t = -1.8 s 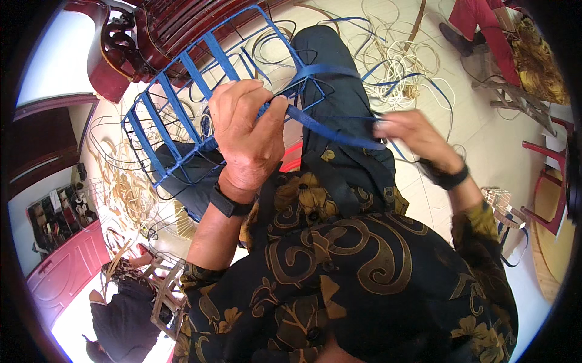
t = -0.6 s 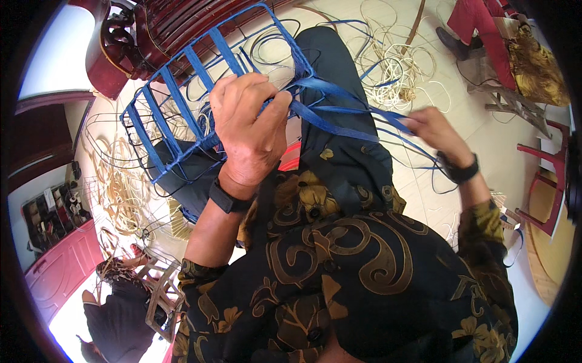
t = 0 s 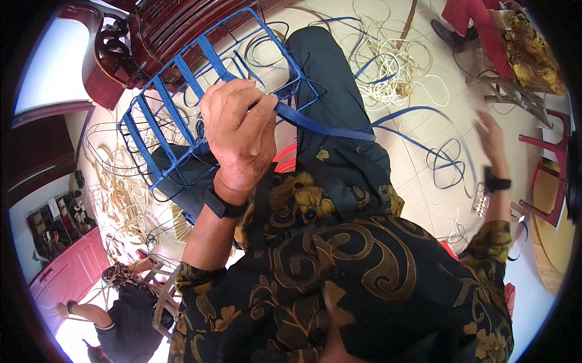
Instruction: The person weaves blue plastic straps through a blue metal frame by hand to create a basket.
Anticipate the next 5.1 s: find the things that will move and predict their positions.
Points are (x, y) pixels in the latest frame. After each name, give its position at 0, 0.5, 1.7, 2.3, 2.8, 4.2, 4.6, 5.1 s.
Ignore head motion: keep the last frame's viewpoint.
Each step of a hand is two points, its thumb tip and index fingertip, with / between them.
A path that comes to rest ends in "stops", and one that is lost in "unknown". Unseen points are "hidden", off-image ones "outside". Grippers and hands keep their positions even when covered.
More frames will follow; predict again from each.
blue metal basket frame: (202, 102) (200, 98) (200, 94) (205, 96) (216, 78) (209, 89) (204, 92) (201, 100)
long blue plastic strap: (341, 132) (338, 132) (278, 100) (271, 86) (278, 81) (321, 64) (321, 75) (313, 75)
left hand: (270, 109)/(273, 99) (270, 111)/(273, 100) (255, 113)/(250, 105) (254, 114)/(252, 105) (258, 100)/(262, 90) (268, 95)/(270, 93) (262, 102)/(268, 89) (266, 104)/(272, 88)
right hand: (482, 134)/(483, 122) (400, 104)/(402, 104) (312, 108)/(301, 98) (286, 66)/(295, 64) (286, 63)/(299, 56) (286, 104)/(285, 105) (296, 112)/(297, 124) (290, 123)/(295, 130)

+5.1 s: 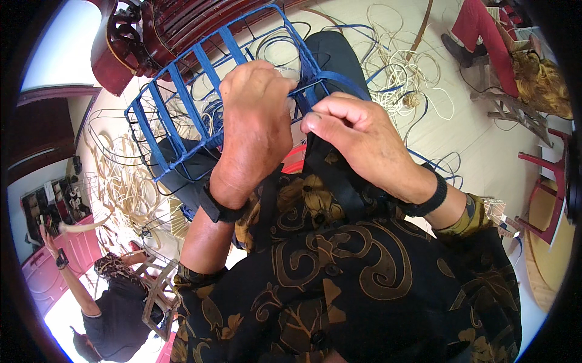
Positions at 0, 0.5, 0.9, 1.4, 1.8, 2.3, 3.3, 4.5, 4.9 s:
long blue plastic strap: (335, 79) (391, 182) (372, 171) (350, 160) (355, 169) (345, 163) (350, 147) (383, 141) (380, 142)
left hand: (284, 104)/(292, 88) (292, 102)/(299, 91) (307, 114)/(311, 103) (299, 119)/(307, 103) stops
right hand: (309, 124)/(312, 132) (469, 306)/(462, 279) (430, 213)/(422, 221) (349, 126)/(350, 114) (424, 170)/(426, 171) (370, 144)/(370, 145) (387, 133)/(389, 138) (471, 202)/(476, 202) (421, 128)/(414, 119)

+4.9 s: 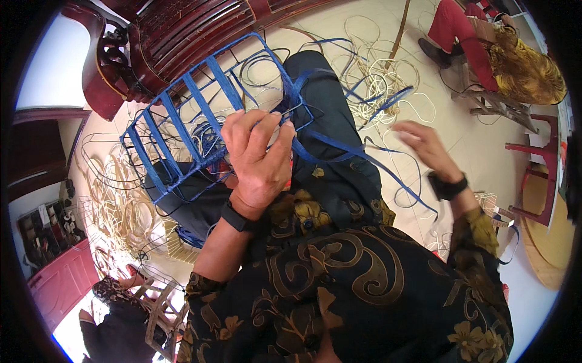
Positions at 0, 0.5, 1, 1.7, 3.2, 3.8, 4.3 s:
long blue plastic strap: (359, 154) (368, 147) (328, 161) (341, 160) (258, 85) (247, 64) (248, 66)
left hand: (284, 141)/(289, 127) (281, 141)/(287, 128) (277, 139)/(285, 124) (283, 140)/(288, 126) (261, 81)/(252, 93) (235, 62)/(235, 71) (217, 56)/(223, 52)
right hand: (400, 135)/(393, 128) (463, 182)/(464, 184) (341, 125)/(336, 115) (421, 145)/(424, 146) (251, 35)/(232, 26) (226, 30)/(226, 26) (221, 30)/(227, 29)

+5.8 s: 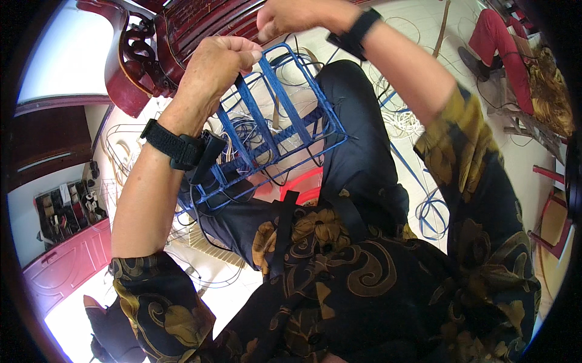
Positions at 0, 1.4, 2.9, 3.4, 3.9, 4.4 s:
blue metal basket frame: (256, 129) (253, 128) (257, 134) (241, 132) (247, 137) (244, 142)
long blue plastic strap: (282, 95) (294, 86) (312, 138) (311, 145) (319, 151) (324, 152)
left hand: (258, 53)/(262, 54) (273, 51)/(277, 55) (259, 51)/(260, 47) (296, 181)/(304, 161) (314, 161)/(324, 141) (317, 165)/(334, 148)
right hand: (263, 27)/(264, 24) (290, 98)/(286, 103) (317, 147)/(305, 146) (319, 154)/(306, 149) (328, 161)/(323, 152) (335, 171)/(336, 171)

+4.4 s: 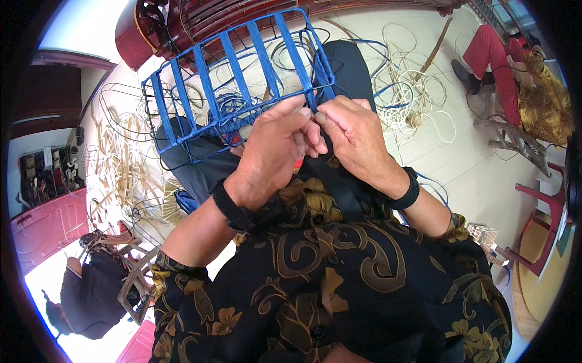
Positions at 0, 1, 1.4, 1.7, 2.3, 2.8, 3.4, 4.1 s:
left hand: (304, 111)/(321, 101) (296, 98)/(305, 100) (298, 98)/(306, 103) (299, 98)/(306, 100) (301, 93)/(308, 82) (298, 95)/(307, 84) (287, 99)/(300, 85) (293, 109)/(295, 92)
right hand: (320, 120)/(321, 121) (322, 126)/(322, 122) (321, 123)/(323, 118) (312, 113)/(317, 112) (311, 113)/(314, 111) (315, 114)/(319, 114) (315, 118)/(321, 121) (311, 116)/(317, 127)

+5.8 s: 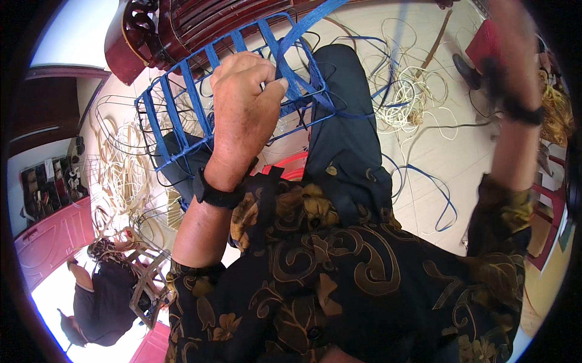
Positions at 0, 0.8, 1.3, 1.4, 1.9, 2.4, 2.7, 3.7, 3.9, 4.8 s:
long blue plastic strap: hidden (293, 48) (302, 41) (321, 34) (364, 26) (428, 74) (446, 120) (413, 133) (395, 144) (399, 148)
left hand: (279, 86)/(272, 84) (272, 76)/(271, 76) (274, 76)/(272, 70) (274, 76)/(273, 71) (283, 78)/(282, 77) (278, 79)/(276, 80) (278, 76)/(275, 77) (269, 77)/(269, 77) (272, 76)/(271, 77) (273, 75)/(272, 75)

